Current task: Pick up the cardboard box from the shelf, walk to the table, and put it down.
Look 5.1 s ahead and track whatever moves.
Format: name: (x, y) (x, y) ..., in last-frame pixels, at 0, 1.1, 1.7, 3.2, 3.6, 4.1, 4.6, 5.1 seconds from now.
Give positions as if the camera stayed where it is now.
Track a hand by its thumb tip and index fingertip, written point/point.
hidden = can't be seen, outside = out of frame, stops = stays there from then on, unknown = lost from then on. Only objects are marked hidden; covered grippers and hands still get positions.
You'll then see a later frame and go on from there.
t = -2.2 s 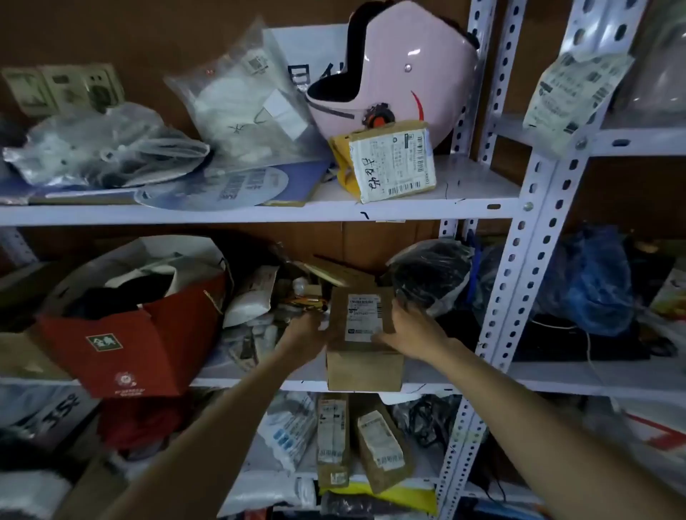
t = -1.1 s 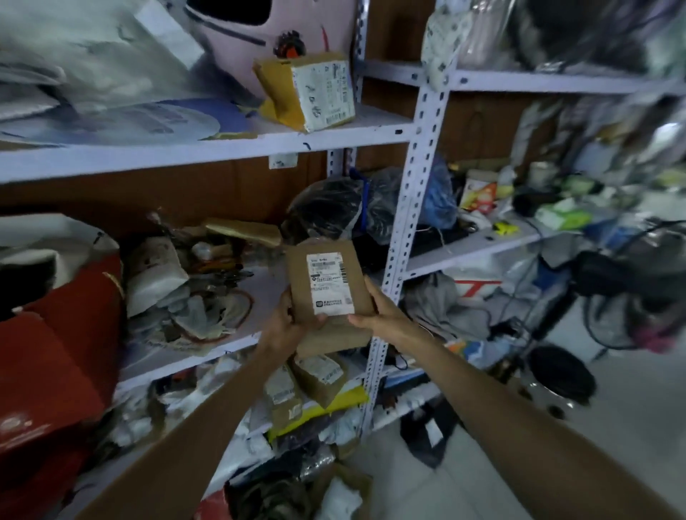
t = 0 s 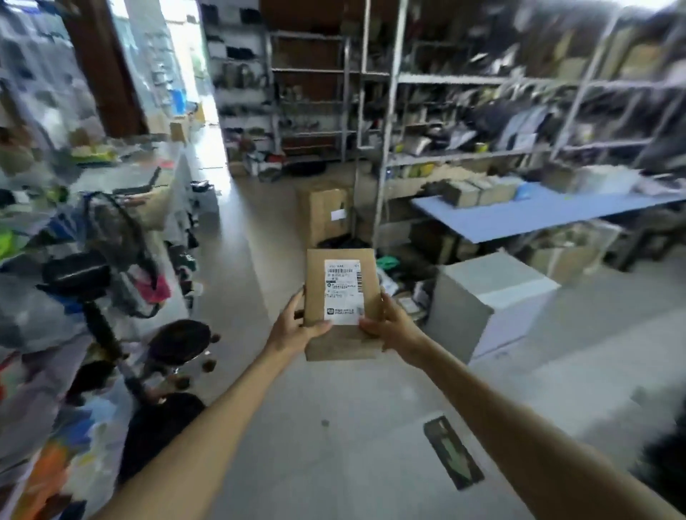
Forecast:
brown cardboard box with shipping label: (343, 301) (614, 305) (625, 245) outside outside (651, 179) (602, 173) (567, 180)
left hand: (337, 325)/(310, 286) (593, 311)/(590, 279) (611, 248)/(604, 231) outside outside/(675, 194) (652, 185)/(632, 178) (605, 178)/(586, 173) (574, 183)/(556, 179)
right hand: (359, 325)/(365, 295) (625, 321)/(644, 309) (635, 253)/(656, 246) outside outside (664, 184)/(658, 178) (612, 176)/(606, 170) (576, 183)/(568, 179)

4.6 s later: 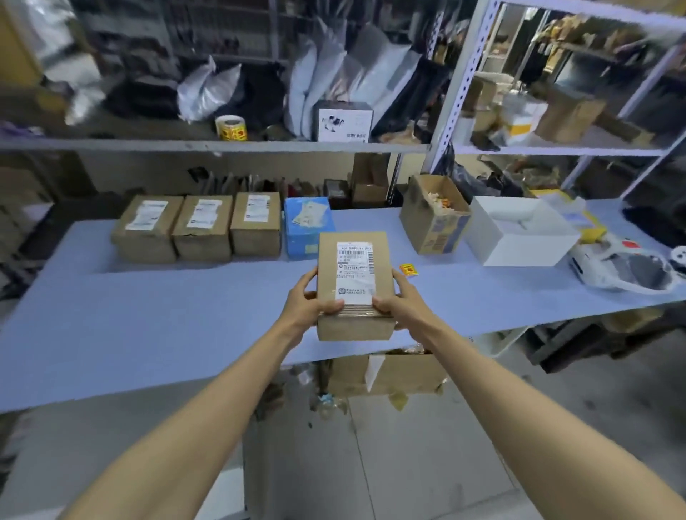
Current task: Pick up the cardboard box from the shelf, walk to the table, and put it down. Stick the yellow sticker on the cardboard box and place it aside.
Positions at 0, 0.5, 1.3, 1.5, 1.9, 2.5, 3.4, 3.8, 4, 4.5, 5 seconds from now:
brown cardboard box with shipping label: (355, 283) (338, 251) (324, 263) (324, 263) (324, 264) (324, 264) (324, 265) (325, 265) (324, 264) (325, 258) (325, 250)
yellow fragile sticker: (408, 269) (408, 269) (408, 269) (408, 269) (408, 269) (408, 269) (373, 281) (368, 282) (369, 283) (362, 251) (322, 242)
left hand: (343, 306)/(323, 270) (333, 272)/(310, 248) (315, 269)/(295, 259) (312, 271)/(296, 257) (310, 272)/(295, 257) (309, 268)/(295, 255) (309, 269)/(296, 255) (309, 268)/(296, 255) (310, 267)/(295, 254) (312, 260)/(303, 237) (316, 239)/(315, 234)
right hand: (375, 300)/(379, 272) (355, 268)/(356, 247) (335, 269)/(342, 251) (335, 270)/(342, 251) (335, 270)/(343, 253) (336, 270)/(342, 252) (367, 286)/(380, 274) (368, 286)/(375, 279) (368, 287)/(376, 275) (354, 254)/(367, 246) (322, 241)/(321, 240)

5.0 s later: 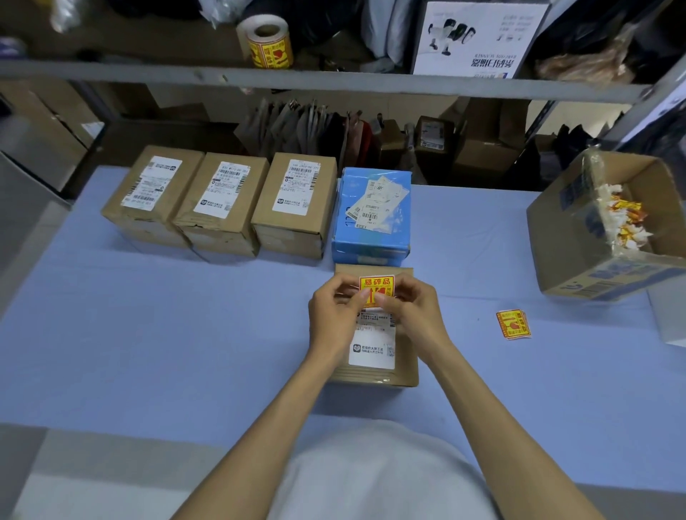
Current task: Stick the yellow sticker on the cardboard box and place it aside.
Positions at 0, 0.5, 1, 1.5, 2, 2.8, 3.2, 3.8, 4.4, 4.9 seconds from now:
yellow fragile sticker: (376, 291) (376, 299) (390, 296) (394, 295) (393, 296) (375, 301) (375, 287) (386, 290) (379, 304) (374, 293)
left hand: (365, 288)/(364, 285) (361, 292)/(361, 288) (369, 301)/(374, 305) (372, 297)/(373, 298) (375, 298)/(380, 302) (367, 296)/(371, 300) (380, 286)/(367, 291) (333, 287)/(338, 302) (385, 305)/(375, 297) (361, 286)/(361, 290)
right hand: (376, 292)/(375, 289) (383, 291)/(380, 297) (395, 281)/(387, 284) (402, 281)/(394, 279) (400, 285)/(400, 274) (382, 294)/(377, 300) (377, 291)/(372, 297) (407, 290)/(400, 292) (395, 301)/(392, 307) (416, 287)/(404, 291)

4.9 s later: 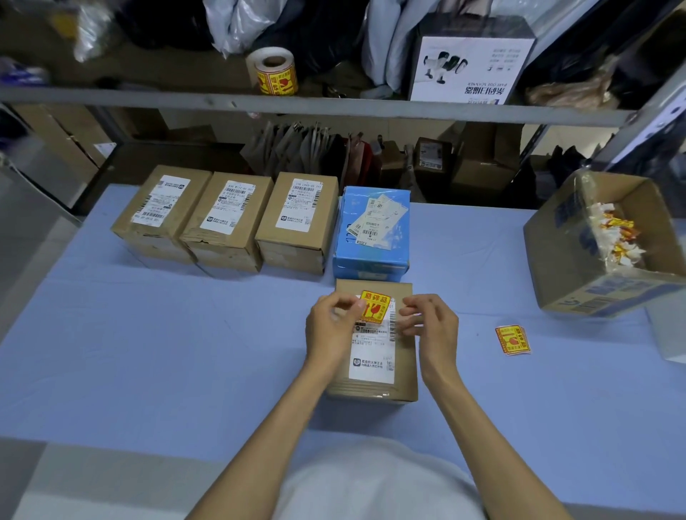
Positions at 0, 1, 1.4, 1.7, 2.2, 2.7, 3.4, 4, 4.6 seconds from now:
brown cardboard box with shipping label: (373, 341) (373, 341) (373, 341) (373, 341) (373, 341) (373, 341) (369, 341) (427, 335) (467, 259)
yellow fragile sticker: (373, 307) (390, 333) (391, 341) (392, 349) (391, 348) (387, 348) (388, 347) (446, 342) (485, 266)
left hand: (361, 301)/(361, 305) (371, 326)/(364, 321) (378, 338)/(374, 334) (380, 342)/(373, 338) (381, 343)/(366, 341) (370, 324)/(358, 333) (355, 341)/(325, 327) (404, 337)/(390, 314) (445, 256)/(435, 248)
right hand: (414, 302)/(402, 306) (406, 334)/(411, 330) (407, 342)/(407, 337) (405, 352)/(409, 346) (400, 343)/(425, 347) (401, 332)/(416, 341) (395, 347)/(411, 337) (453, 339)/(460, 326) (498, 273)/(505, 252)

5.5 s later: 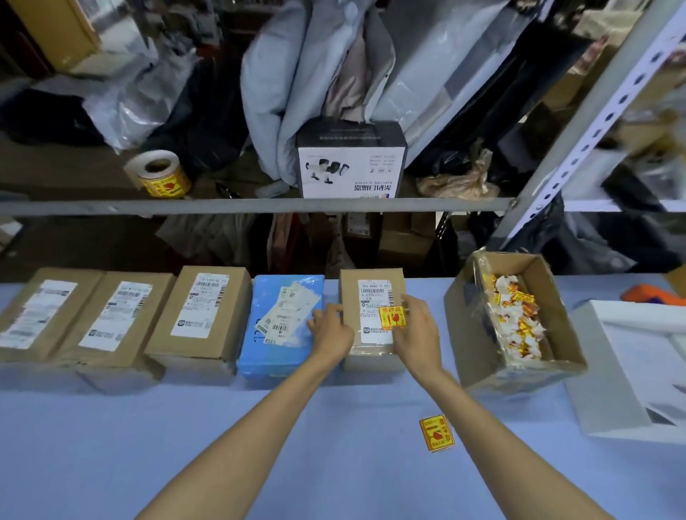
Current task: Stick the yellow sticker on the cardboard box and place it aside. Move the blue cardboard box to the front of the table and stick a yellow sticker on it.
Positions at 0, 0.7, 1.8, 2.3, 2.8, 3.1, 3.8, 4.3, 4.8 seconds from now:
blue cardboard box: (281, 325) (281, 325) (281, 325) (281, 325) (281, 325) (285, 326) (288, 364) (301, 440) (306, 465)
white sticker backing paper: hidden (317, 384) (403, 391) hidden hidden hidden hidden hidden hidden
left hand: (340, 329)/(344, 314) (309, 378)/(318, 380) (397, 380)/(406, 391) (481, 302)/(481, 302) (342, 325)/(349, 316) (260, 350)/(264, 330) (276, 391)/(238, 351) (276, 464)/(252, 419) (287, 496)/(269, 443)
right hand: (401, 330)/(399, 300) (321, 379)/(316, 381) (403, 393)/(405, 396) (557, 322)/(540, 296) (433, 327)/(419, 310) (331, 337)/(331, 325) (295, 398)/(313, 363) (314, 461)/(340, 428) (326, 485)/(345, 445)

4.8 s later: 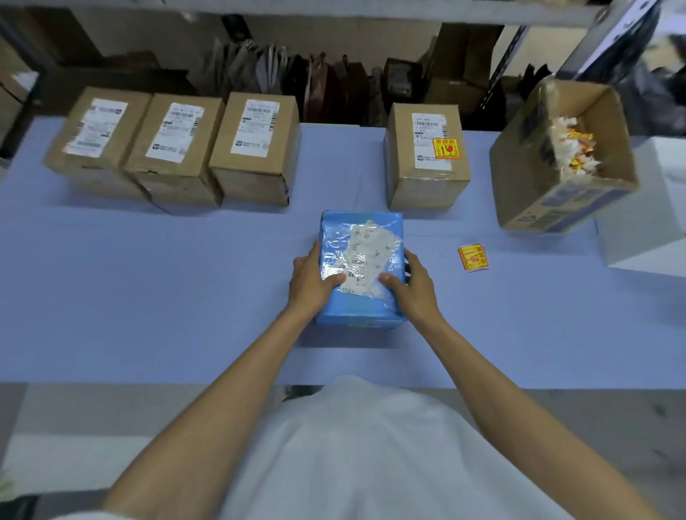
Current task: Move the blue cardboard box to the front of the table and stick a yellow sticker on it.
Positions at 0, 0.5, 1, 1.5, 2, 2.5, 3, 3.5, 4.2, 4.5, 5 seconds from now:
yellow fragile sticker: (473, 257) (473, 257) (473, 257) (473, 257) (433, 269) (408, 224) (364, 239) (367, 248) (372, 233) stops
left hand: (353, 275)/(331, 243) (343, 273)/(329, 243) (341, 274)/(320, 243) (338, 270)/(318, 239) (338, 270)/(317, 241) (365, 231)/(360, 226) (359, 238)/(353, 236) (354, 241)/(353, 235) (352, 245)/(357, 246) stops
right hand: (383, 274)/(398, 250) (381, 275)/(392, 247) (380, 270)/(391, 243) (397, 257)/(404, 243) (436, 285)/(439, 277) (408, 221)/(405, 217) (369, 240)/(378, 229) (372, 247)/(382, 240) (379, 218)/(381, 209) (380, 222)/(385, 211) (370, 231)/(381, 216)

